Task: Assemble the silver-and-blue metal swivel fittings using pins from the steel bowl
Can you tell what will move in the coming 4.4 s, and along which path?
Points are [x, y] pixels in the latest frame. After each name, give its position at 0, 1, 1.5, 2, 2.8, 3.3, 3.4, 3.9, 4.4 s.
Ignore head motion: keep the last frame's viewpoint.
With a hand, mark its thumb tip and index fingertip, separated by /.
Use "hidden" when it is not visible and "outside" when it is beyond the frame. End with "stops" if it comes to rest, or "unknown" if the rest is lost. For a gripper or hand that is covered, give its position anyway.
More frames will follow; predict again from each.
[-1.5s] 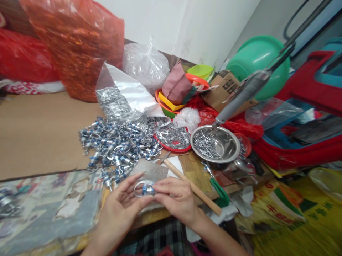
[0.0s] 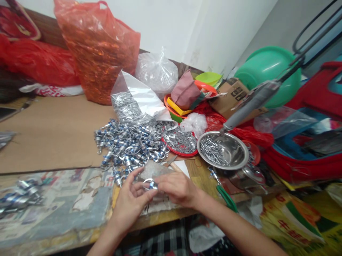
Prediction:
wooden-handled hammer: [176, 168] [200, 177] [190, 185] [205, 190] stops
left hand: [158, 188]/[145, 169] [158, 188]/[143, 169] [149, 188]/[135, 168] [106, 163]/[98, 162] [151, 177]/[152, 177] [152, 182]/[147, 164] [152, 182]/[148, 164] [150, 179]/[152, 177] [149, 182]/[155, 182]
right hand: [162, 187]/[156, 190] [199, 189]/[192, 174] [194, 192]/[187, 179] [186, 159]/[182, 156] [183, 141]/[181, 138] [158, 173]/[154, 169] [155, 179]/[152, 175] [165, 189]/[157, 186] [166, 187]/[156, 184]

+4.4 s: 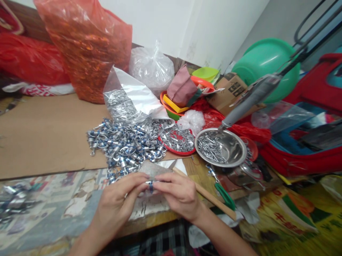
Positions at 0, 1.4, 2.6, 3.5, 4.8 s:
wooden-handled hammer: [202, 191] hidden [193, 195] [200, 196] [200, 196]
silver-and-blue swivel fitting: hidden hidden hidden [153, 186] [140, 193]
left hand: [144, 185]/[150, 184] [151, 189]/[133, 166] [151, 188]/[133, 166] [147, 182]/[149, 186] [137, 193]/[138, 182]
right hand: [161, 189]/[150, 187] [156, 181]/[151, 186] [185, 192]/[170, 179] [178, 142]/[176, 141] [149, 188]/[142, 190]

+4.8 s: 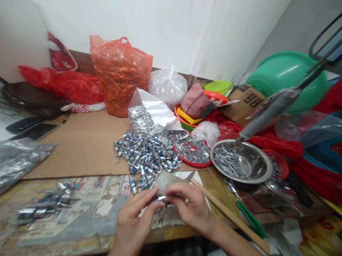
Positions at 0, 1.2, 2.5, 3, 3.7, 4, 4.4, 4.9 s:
wooden-handled hammer: [222, 208] [222, 208] [222, 208] [222, 208] [222, 208] [222, 208] [222, 208] [214, 195]
left hand: [158, 199]/[160, 188] [159, 200]/[165, 200] [168, 196]/[154, 178] stops
right hand: [169, 195]/[164, 196] [170, 206]/[169, 198] [196, 156]/[191, 154] [179, 170]/[180, 171] [173, 191]/[172, 196] [170, 191]/[170, 193] [172, 185]/[173, 189] [206, 194]/[201, 182]

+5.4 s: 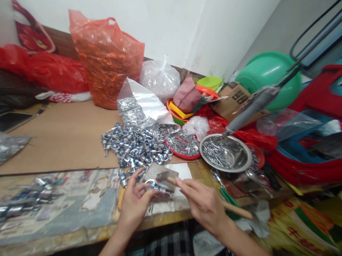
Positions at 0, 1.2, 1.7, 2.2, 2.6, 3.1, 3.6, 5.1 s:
silver-and-blue swivel fitting: hidden [160, 192] [154, 188] [155, 190] [154, 193] [157, 194] [157, 190] [154, 186]
left hand: [157, 188]/[142, 170] [155, 189]/[157, 185] [153, 191]/[153, 180] [151, 188]/[151, 185] [152, 190]/[152, 188] [156, 192]/[152, 183] [161, 189]/[148, 174] [158, 189]/[145, 173]
right hand: [188, 194]/[173, 181] [185, 145]/[184, 146] [156, 183]/[156, 190] [166, 199]/[155, 196] [165, 196]/[155, 194] [162, 201]/[157, 196] [186, 149]/[180, 149] [160, 182]/[155, 180]

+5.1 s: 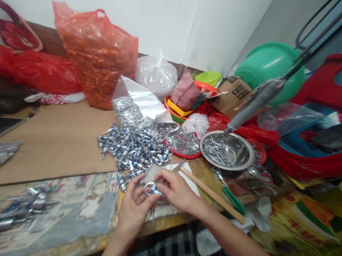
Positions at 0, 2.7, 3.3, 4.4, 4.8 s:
silver-and-blue swivel fitting: hidden [93, 147] [154, 177] [156, 178] [156, 179]
left hand: [158, 192]/[145, 176] [98, 155]/[89, 141] [153, 179]/[136, 155] [152, 180]/[157, 176] [151, 179]/[156, 177]
right hand: [160, 185]/[155, 182] [179, 145]/[179, 147] [166, 168]/[163, 168] [160, 175]/[158, 179] [159, 178]/[156, 178]

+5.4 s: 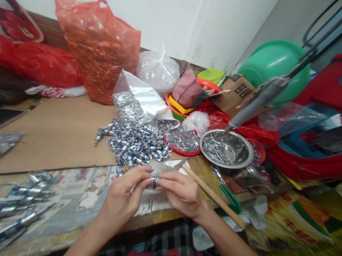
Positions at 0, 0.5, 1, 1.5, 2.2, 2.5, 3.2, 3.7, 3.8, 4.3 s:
left hand: [149, 180]/[153, 181] [153, 181]/[156, 186] [156, 184]/[143, 165] [158, 184]/[140, 166] stops
right hand: [164, 187]/[154, 183] [162, 190]/[157, 188] [176, 149]/[173, 150] [184, 137]/[181, 137] [156, 174]/[153, 178] [157, 176]/[151, 173] [159, 178]/[153, 172] [156, 181]/[148, 177] [156, 180]/[150, 178] [190, 169]/[190, 164]

